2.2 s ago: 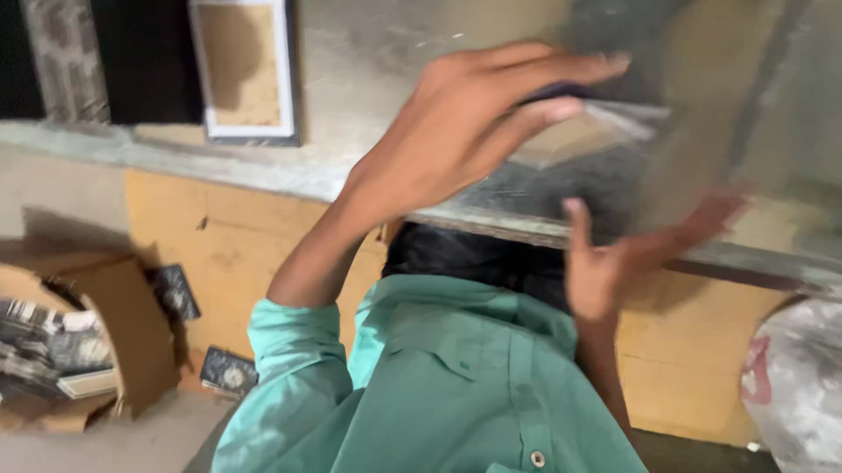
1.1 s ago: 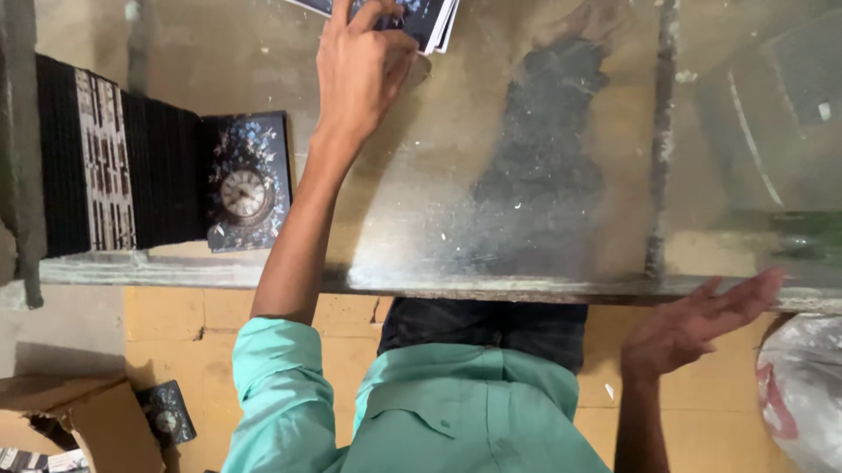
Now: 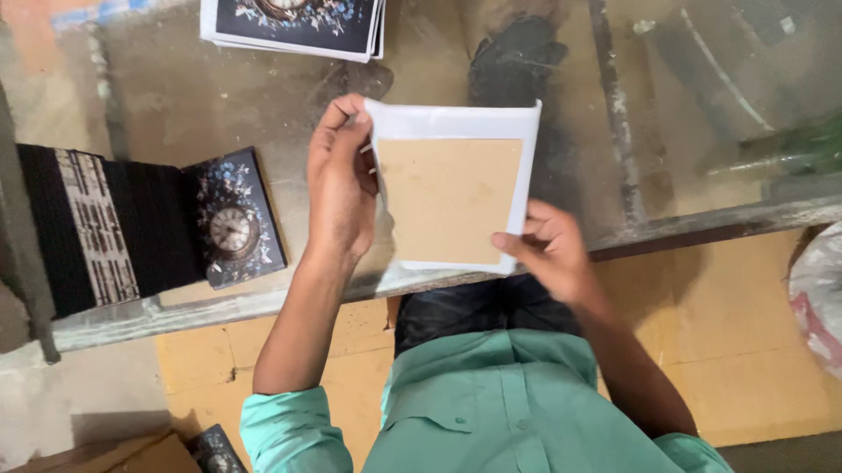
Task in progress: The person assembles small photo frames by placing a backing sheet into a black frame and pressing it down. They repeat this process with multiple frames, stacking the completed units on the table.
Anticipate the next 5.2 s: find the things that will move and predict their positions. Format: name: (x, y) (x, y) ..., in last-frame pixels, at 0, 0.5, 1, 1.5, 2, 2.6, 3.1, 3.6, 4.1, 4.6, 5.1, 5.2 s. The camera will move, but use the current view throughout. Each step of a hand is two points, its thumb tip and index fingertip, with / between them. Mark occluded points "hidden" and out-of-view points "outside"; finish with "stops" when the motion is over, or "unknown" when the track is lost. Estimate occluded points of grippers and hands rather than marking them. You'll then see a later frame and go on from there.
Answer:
clock-print covered board: (451, 192) (498, 247) (503, 203) (507, 197) (502, 191) (498, 195) (525, 183) (518, 238) (514, 186) (507, 189) (501, 179) (502, 177)
left hand: (358, 108)/(368, 110) (447, 238)/(487, 206) (463, 177)/(480, 148) (474, 190)/(505, 160) (483, 185)/(503, 151) (459, 189)/(431, 138) (465, 201)/(463, 198) (463, 228)/(515, 185) (471, 189)/(496, 152) (453, 184)/(461, 163) (458, 221)/(417, 163) (472, 237)/(435, 173)
right hand: (497, 244)/(492, 213) (545, 234)/(532, 203) (540, 168)/(538, 159) (515, 194)/(521, 149) (502, 207)/(524, 155) (497, 217)/(574, 144) (520, 225)/(556, 184) (544, 227)/(539, 198) (540, 178)/(535, 162) (528, 204)/(590, 146) (503, 221)/(579, 150) (486, 228)/(555, 152)

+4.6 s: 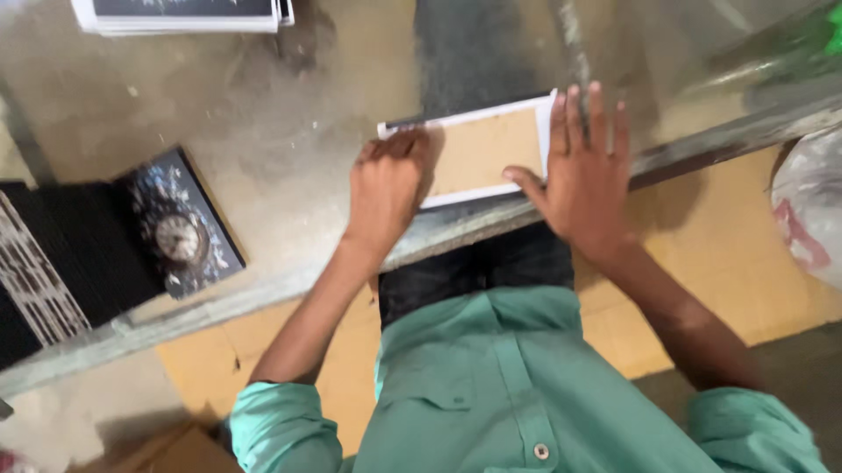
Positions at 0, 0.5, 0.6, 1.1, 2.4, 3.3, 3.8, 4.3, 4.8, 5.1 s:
clock-print covered board: (476, 154) (466, 146) (466, 143) (475, 145) (461, 172) (455, 191) (455, 193) (456, 199) stops
left hand: (416, 157)/(422, 131) (427, 198)/(371, 140) (444, 213)/(394, 148) (430, 152)/(400, 115) (410, 93)/(427, 115) (438, 149)/(442, 116) (436, 166)/(435, 147) (461, 78)/(482, 29) (503, 55)/(526, 8) (446, 55)/(433, 30)
right hand: (501, 168)/(563, 92) (475, 192)/(548, 101) (458, 201)/(522, 107) (453, 203)/(526, 108) (507, 97)/(502, 94) (476, 143)/(474, 94) (467, 168)/(457, 125) (461, 167)/(480, 111) (450, 155)/(549, 63) (444, 221)/(526, 118)

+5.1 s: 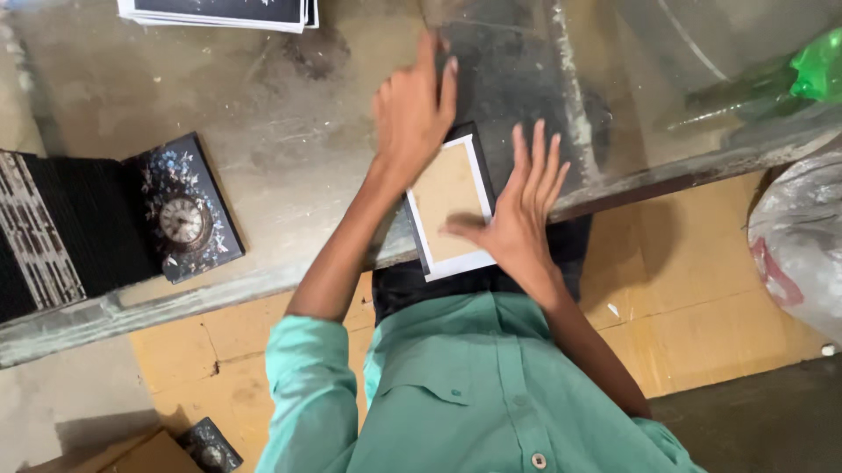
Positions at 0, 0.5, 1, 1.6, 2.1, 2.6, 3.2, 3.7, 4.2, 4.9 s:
clock-print covered board: (450, 204) (480, 97) (484, 176) (461, 174) (459, 184) (467, 184) (445, 181) (451, 176) (426, 165) (426, 165)
left hand: (450, 69)/(439, 47) (406, 164)/(402, 119) (428, 133)/(452, 125) (424, 122)/(430, 123) (445, 178)/(443, 119) (435, 107)/(439, 80) (461, 63)/(460, 41) (455, 54)/(447, 18) (495, 94)/(528, 28) (497, 95)/(548, 51)
right hand: (439, 221)/(520, 128) (529, 180)/(624, 128) (562, 115)/(525, 132) (493, 134)/(479, 115) (476, 144)/(474, 127) (465, 198)/(454, 141) (443, 194)/(503, 98) (488, 182)/(545, 97) (725, 121)/(670, 43) (611, 214)/(614, 79)

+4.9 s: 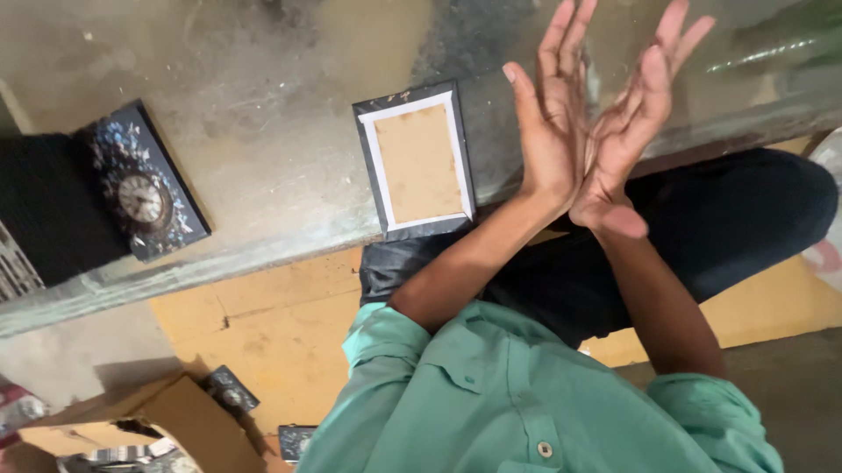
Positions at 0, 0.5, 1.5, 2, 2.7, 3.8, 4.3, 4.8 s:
clock-print covered board: (416, 162) (416, 180) (126, 193) (139, 188) stops
clock-print covered board: hidden hidden hidden outside (409, 98) (376, 229) (413, 169) (405, 150)
left hand: (502, 73)/(571, 10) (410, 99)/(369, 82) (207, 158)/(128, 148) outside (222, 22)/(218, 24) (347, 223)/(386, 140) (361, 164)/(379, 120) (365, 156)/(377, 110)
right hand: (630, 228)/(652, 60) (467, 235)/(455, 146) (483, 175)/(508, 96) (479, 177)/(496, 105) (467, 214)/(501, 90) (420, 197)/(422, 167) (451, 115)/(432, 88) (435, 124)/(422, 96)

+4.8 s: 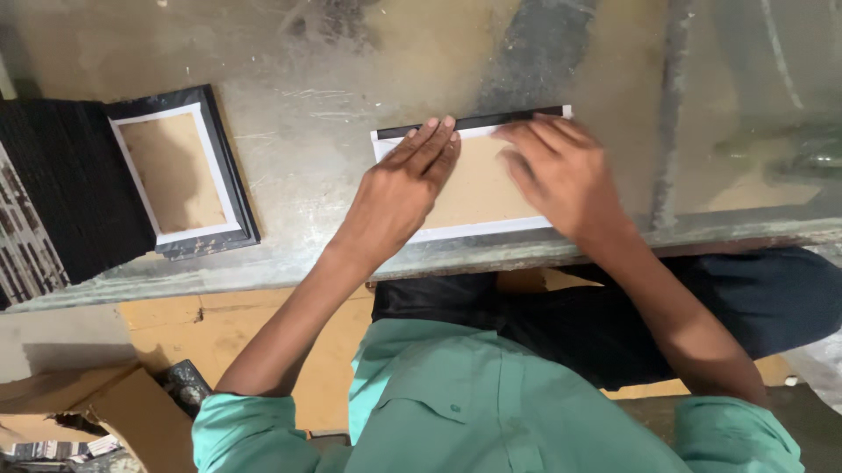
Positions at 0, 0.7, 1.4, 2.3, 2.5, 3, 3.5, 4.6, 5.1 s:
clock-print covered board: (474, 177) (468, 160) (490, 171) (473, 223) (493, 218) (505, 169) (506, 170) (504, 197) (498, 189)
left hand: (428, 175)/(451, 132) (445, 173)/(448, 133) (434, 171)/(408, 111) (369, 169)/(414, 47) (445, 208)/(518, 155) (463, 176)/(492, 136) (417, 179)/(441, 149) (478, 108)/(495, 125) (475, 104)/(487, 125)
right hand: (507, 157)/(500, 128) (467, 190)/(499, 106) (458, 211)/(484, 138) (535, 238)/(534, 216) (539, 207)/(537, 176) (548, 152)/(539, 130) (509, 189)/(586, 103) (582, 120)/(551, 134) (560, 134)/(554, 129)

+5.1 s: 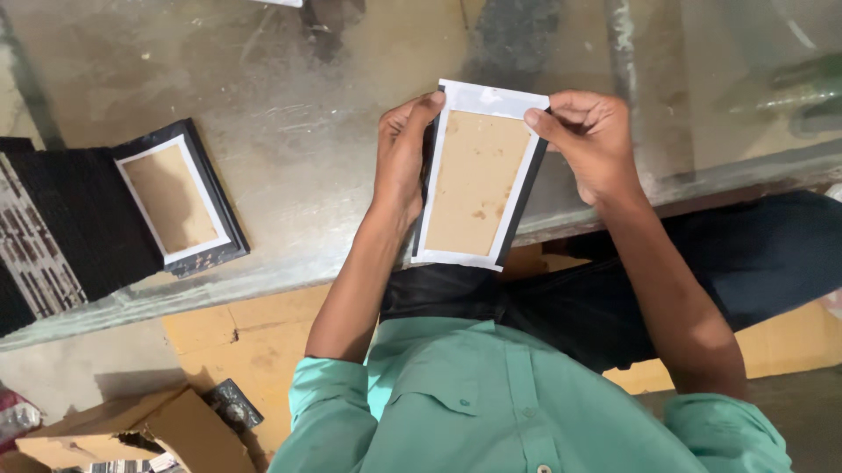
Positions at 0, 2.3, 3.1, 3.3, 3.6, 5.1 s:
clock-print covered board: (478, 177) (460, 189) (468, 205) (491, 146) (573, 133) (527, 172)
left hand: (440, 98)/(457, 116) (553, 79)/(589, 37) (494, 120)/(459, 84) (450, 99)/(443, 104) (490, 213)/(504, 164) (507, 107)/(514, 104)
right hand: (531, 113)/(527, 109) (466, 179)/(573, 91) (461, 231)/(527, 106) (504, 178)/(643, 93) (597, 130)/(616, 86) (586, 111)/(570, 116)

